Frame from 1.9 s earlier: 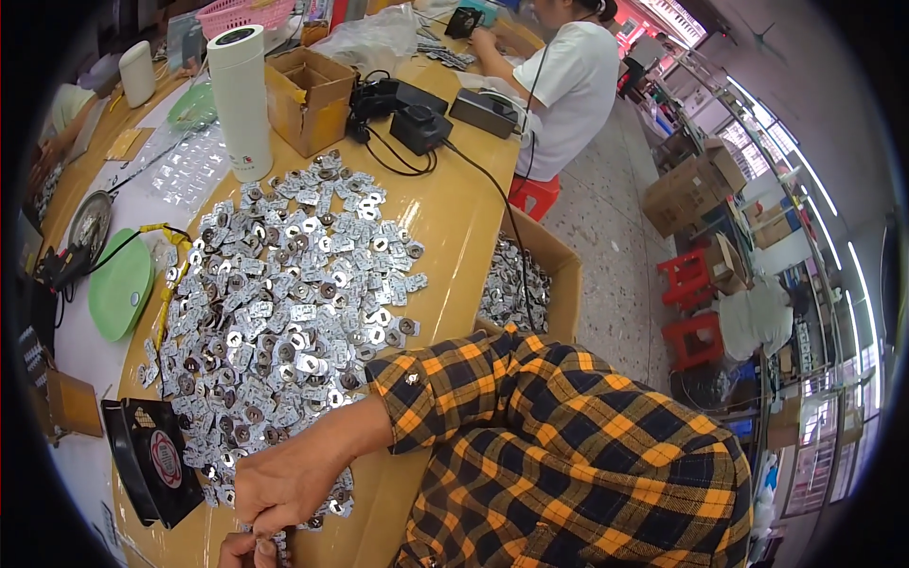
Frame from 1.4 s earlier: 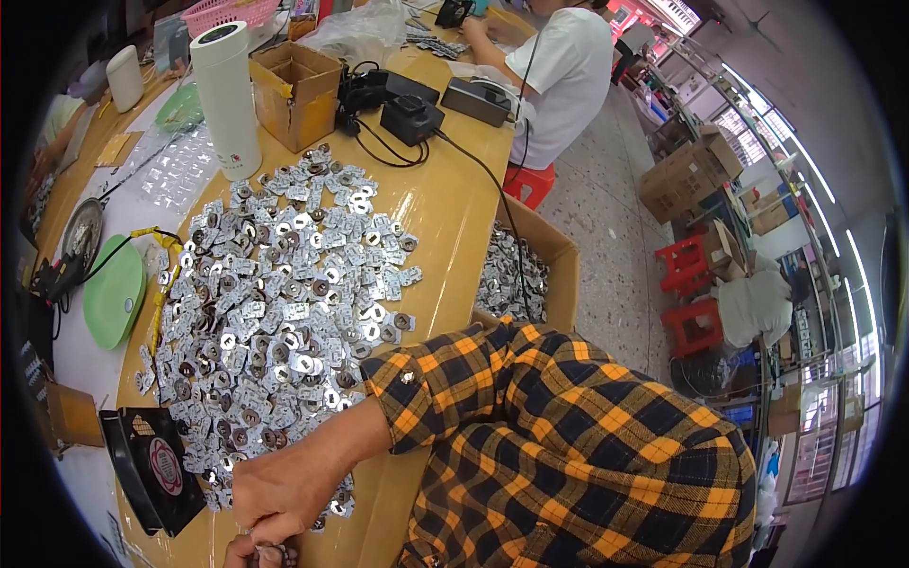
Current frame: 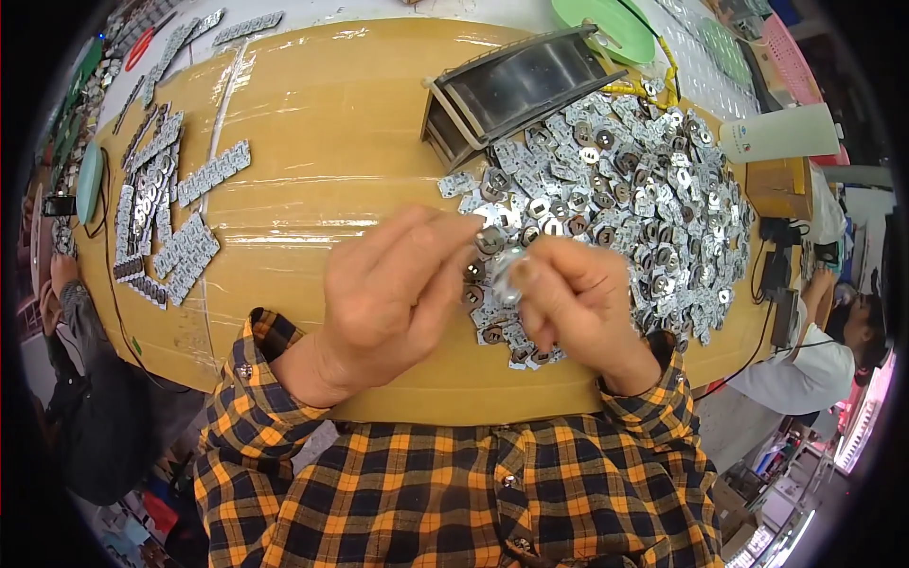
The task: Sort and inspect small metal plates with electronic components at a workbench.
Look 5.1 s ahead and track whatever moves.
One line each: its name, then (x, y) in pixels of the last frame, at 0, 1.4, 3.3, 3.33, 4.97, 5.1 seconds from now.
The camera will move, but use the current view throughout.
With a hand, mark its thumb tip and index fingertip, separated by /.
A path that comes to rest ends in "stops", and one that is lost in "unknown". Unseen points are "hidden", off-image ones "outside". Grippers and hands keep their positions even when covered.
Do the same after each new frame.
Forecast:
circuit board strip: (480, 250) (507, 250) (499, 258) (498, 259) (466, 275) (464, 270)
left hand: (455, 243)/(471, 220) (466, 264)/(487, 243) (479, 267)/(495, 246) (478, 267)/(494, 247) (478, 270)/(494, 248) (442, 262)/(453, 246)
right hand: (516, 274)/(514, 303) (553, 234)/(547, 273) (540, 236)/(538, 282) (538, 238)/(536, 282) (502, 277)/(513, 302) (502, 270)/(515, 294)

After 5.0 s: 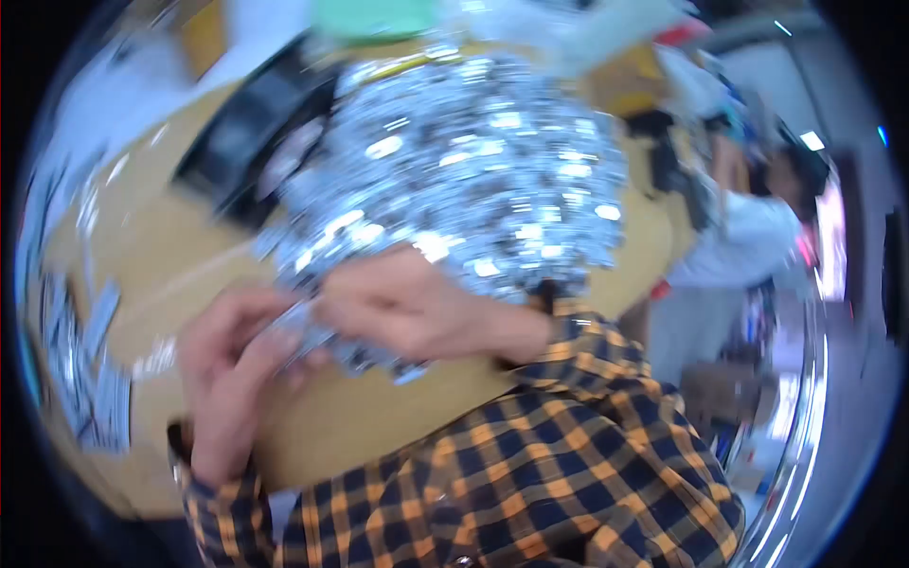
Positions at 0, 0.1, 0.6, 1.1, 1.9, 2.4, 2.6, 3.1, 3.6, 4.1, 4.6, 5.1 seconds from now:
circuit board strip: (301, 327) (299, 322) (294, 340) (300, 311) (319, 300) (341, 308) (306, 314) (300, 308) (324, 321) (316, 306) (299, 303) (314, 316)
left hand: (310, 317)/(320, 288) (279, 323)/(286, 302) (280, 313)/(283, 289) (272, 329)/(275, 325) (308, 317)/(299, 287) (334, 335)/(335, 307) (314, 323)/(318, 290) (310, 316)/(306, 287) (324, 322)/(322, 300) (318, 314)/(321, 289) (311, 306)/(318, 283) (321, 318)/(329, 298)
right hand: (330, 315)/(360, 330) (327, 309)/(360, 322) (319, 329)/(335, 330) (323, 283)/(349, 326) (354, 270)/(381, 304) (367, 236)/(385, 278) (366, 236)/(379, 274) (365, 231)/(380, 273) (359, 250)/(369, 280) (353, 264)/(381, 281) (358, 252)/(377, 273) (346, 287)/(358, 310)

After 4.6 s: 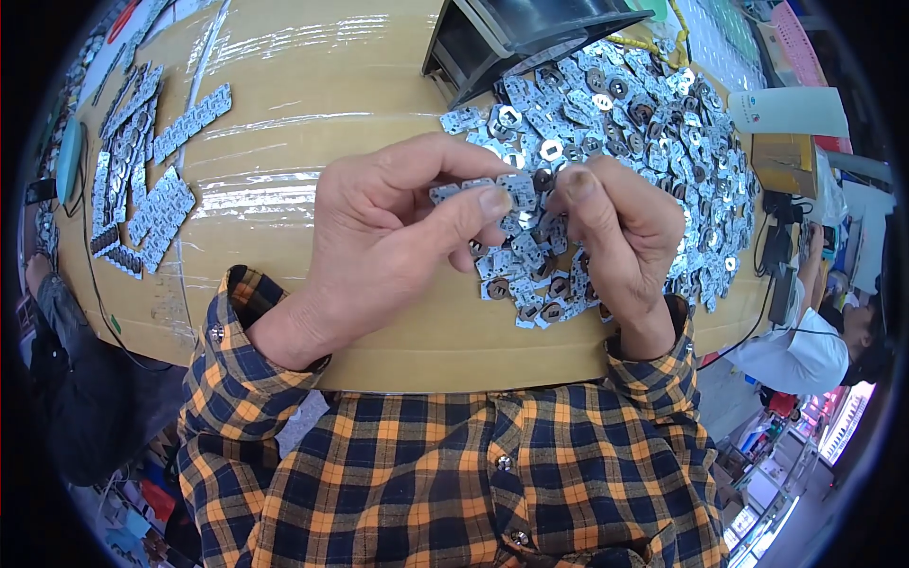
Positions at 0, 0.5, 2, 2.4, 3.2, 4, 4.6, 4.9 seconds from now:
circuit board strip: (483, 195) (490, 215) (497, 215) (509, 204) (511, 198) (491, 202) (513, 233) (503, 197)
left hand: (500, 203)/(511, 185) (505, 220)/(515, 205) (501, 208)/(513, 198) (484, 214)/(504, 165) (482, 198)/(504, 176) (483, 219)/(502, 185) (503, 222)/(516, 204) (490, 203)/(509, 185)
right hand: (573, 176)/(561, 206) (548, 202)/(532, 232) (573, 182)/(570, 237) (555, 188)/(558, 234) (552, 189)/(558, 236) (560, 187)/(564, 216) (555, 201)/(542, 259) (571, 177)/(558, 234)

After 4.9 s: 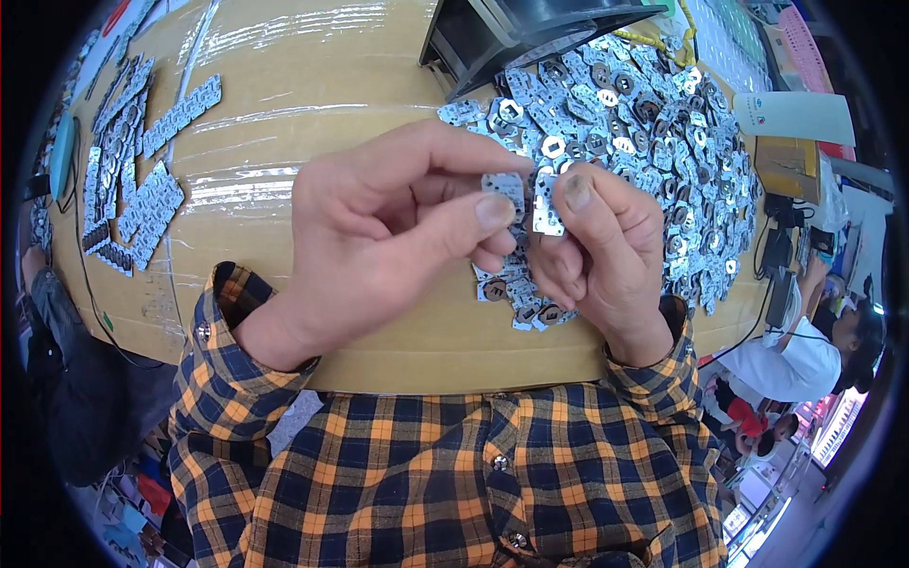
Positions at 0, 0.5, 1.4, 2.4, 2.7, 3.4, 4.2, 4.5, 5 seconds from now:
circuit board strip: (503, 196) (511, 197) (522, 221) (540, 217) hidden hidden hidden hidden hidden
circuit board strip: (142, 200) (142, 200) (142, 200) (142, 200) (142, 200) (171, 202) (235, 93) (456, 222) (534, 207)
circuit board strip: (151, 213) (151, 213) (151, 213) (151, 213) (151, 213) (183, 214) (261, 212) stops
circuit board strip: (159, 229) (159, 229) (159, 229) (159, 229) (159, 229) (196, 227) (277, 271) stops
circuit board strip with coin cells: hidden hidden hidden hidden hidden (138, 179) (128, 194) (174, 188) (174, 188)
left hand: (489, 202)/(510, 183) (473, 207)/(503, 174) (500, 223)/(527, 189) (512, 254)/(517, 209) (504, 228)/(497, 149) (222, 232)/(173, 192) (264, 131)/(263, 90) (483, 198)/(510, 162) (521, 220)/(524, 191)
right hand: (575, 176)/(560, 235) (562, 199)/(554, 245) (583, 175)/(558, 211) (571, 184)/(557, 245) (634, 159)/(617, 196) (616, 168)/(599, 201) (523, 255)/(534, 271) (614, 192)/(583, 242) (608, 181)/(582, 230)

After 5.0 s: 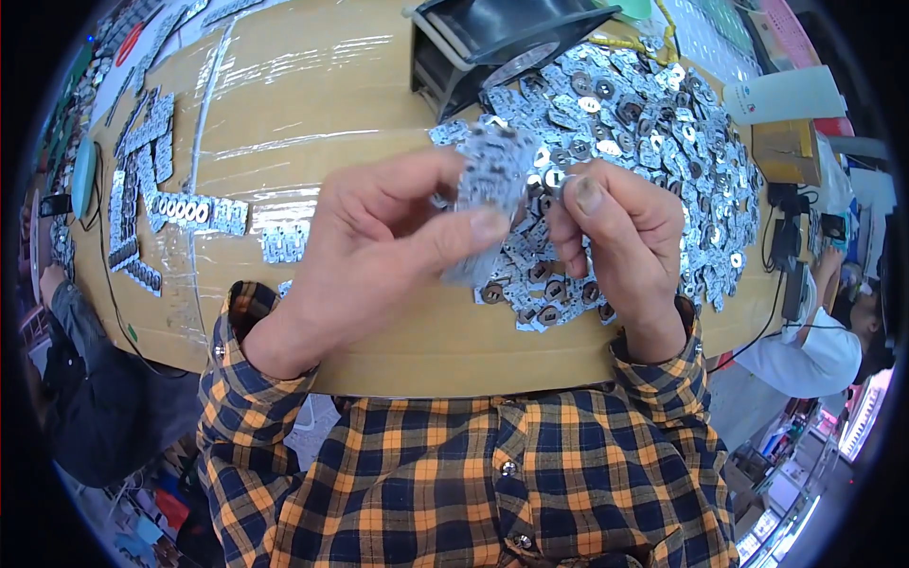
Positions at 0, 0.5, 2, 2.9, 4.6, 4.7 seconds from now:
circuit board strip: (489, 199) (426, 190) (509, 181) (511, 204) (505, 202) (503, 195)
left hand: (498, 220)/(503, 195) (412, 173)/(396, 161) (473, 210)/(502, 166) (481, 234)/(511, 204) (478, 214)/(494, 182) (478, 211)/(494, 179)
right hand: (582, 178)/(565, 228) (540, 209)/(530, 247) (556, 169)/(542, 211) (551, 170)/(548, 212) (548, 185)/(550, 233) (549, 183)/(552, 231)

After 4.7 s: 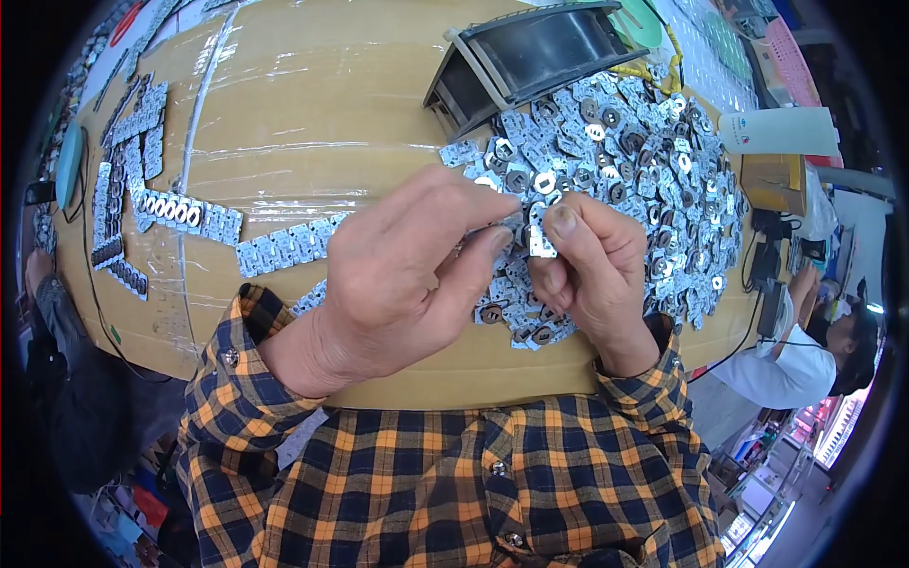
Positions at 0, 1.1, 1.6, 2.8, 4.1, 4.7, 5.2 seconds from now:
circuit board strip: (511, 224) (509, 234) (515, 232) (520, 248) (505, 240) (507, 222) (501, 229)
left hand: (486, 239)/(508, 211) (517, 235)/(519, 217) (517, 237)/(525, 220) (523, 255)/(519, 246) (510, 240)/(515, 237) (485, 229)/(504, 206) (487, 236)/(503, 215)
right hand: (554, 212)/(552, 257) (560, 223)/(581, 256) (576, 213)/(586, 259) (562, 227)/(564, 266) (578, 206)/(568, 271) (555, 211)/(547, 256) (552, 209)/(555, 259)

